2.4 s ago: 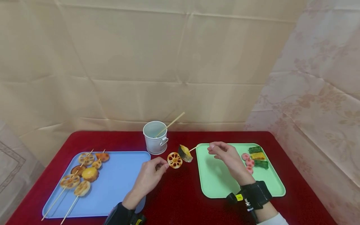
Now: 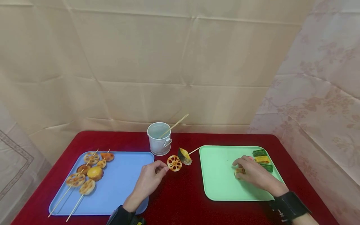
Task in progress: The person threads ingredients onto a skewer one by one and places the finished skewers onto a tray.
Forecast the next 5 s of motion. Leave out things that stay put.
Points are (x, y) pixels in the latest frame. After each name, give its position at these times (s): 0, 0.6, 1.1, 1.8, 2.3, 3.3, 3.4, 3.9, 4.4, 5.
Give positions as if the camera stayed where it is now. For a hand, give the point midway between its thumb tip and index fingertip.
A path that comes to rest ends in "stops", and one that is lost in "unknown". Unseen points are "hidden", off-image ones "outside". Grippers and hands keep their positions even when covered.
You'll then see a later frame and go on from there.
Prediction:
lotus root slice: (240, 173) (234, 161) (221, 155) (211, 148) (207, 147) (197, 152) stops
right hand: (234, 171) (230, 159) (220, 147) (214, 142) (210, 142) (202, 147) (201, 147) (201, 147) (200, 150) (199, 152)

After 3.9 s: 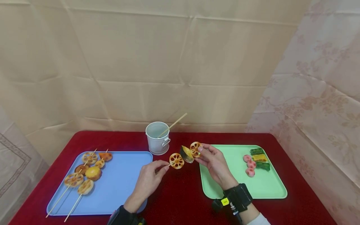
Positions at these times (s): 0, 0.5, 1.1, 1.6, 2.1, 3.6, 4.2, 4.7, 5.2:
bamboo skewer: (170, 164) (169, 167) (169, 166) (168, 166) (162, 165) (107, 183) (104, 185) stops
lotus root slice: (177, 161) (175, 163) (175, 163) (174, 162) (168, 161) (111, 176) (107, 179) stops
yellow and dark green vegetable wedge: (187, 154) (185, 156) (185, 157) (184, 155) (178, 153) (117, 166) (113, 168) stops
lotus root slice: (196, 149) (194, 150) (194, 152) (193, 150) (187, 146) (123, 156) (118, 158) stops
left hand: (169, 167) (170, 169) (170, 168) (168, 168) (163, 167) (108, 187) (106, 190) (114, 178) (154, 144)

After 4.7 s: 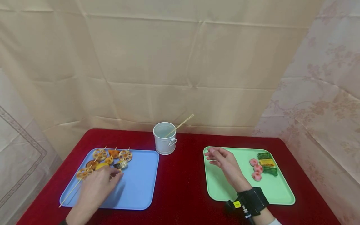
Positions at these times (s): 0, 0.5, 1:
left hand: (122, 175) (161, 144) unknown

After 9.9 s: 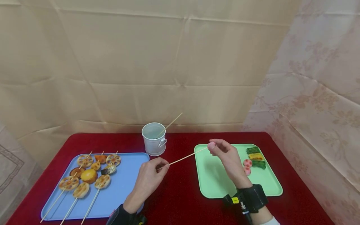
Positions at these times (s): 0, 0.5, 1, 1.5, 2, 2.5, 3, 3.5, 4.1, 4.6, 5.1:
bamboo skewer: (173, 162) (173, 163) (174, 163) (175, 165) (177, 167) (181, 166) (180, 168) (178, 167) (169, 164) (168, 160) (167, 161)
pink meatball: (212, 146) (212, 147) (208, 149) (207, 147) (205, 149) (193, 158) (188, 163) (183, 164) (174, 161) (173, 157) (172, 157)
left hand: (169, 165) (171, 165) (172, 166) (173, 167) (175, 169) (180, 169) (180, 170) (179, 169) (170, 165) (169, 161) (168, 162)
right hand: (210, 143) (210, 145) (206, 148) (206, 147) (202, 149) (191, 156) (186, 160) (188, 159) (227, 149) (246, 161) (246, 165)

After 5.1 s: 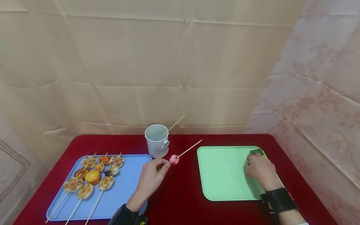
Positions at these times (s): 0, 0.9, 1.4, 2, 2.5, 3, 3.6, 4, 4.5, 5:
bamboo skewer: (170, 162) (171, 164) (172, 165) (173, 168) (174, 169) (175, 170) (177, 170) (178, 171) (176, 171) (175, 170)
pink meatball: (174, 159) (175, 161) (176, 162) (178, 165) (179, 166) (179, 167) (182, 167) (182, 168) (181, 167) (179, 166)
pink meatball: (248, 164) (243, 155) (223, 146) (214, 147) (211, 146) (210, 149) (194, 159) (190, 162) stops
left hand: (170, 164) (171, 165) (172, 167) (173, 169) (174, 170) (175, 171) (178, 172) (178, 172) (177, 171) (175, 171)
right hand: (250, 168) (242, 155) (221, 143) (215, 144) (213, 144) (210, 145) (195, 156) (191, 159) (203, 152) (224, 149)

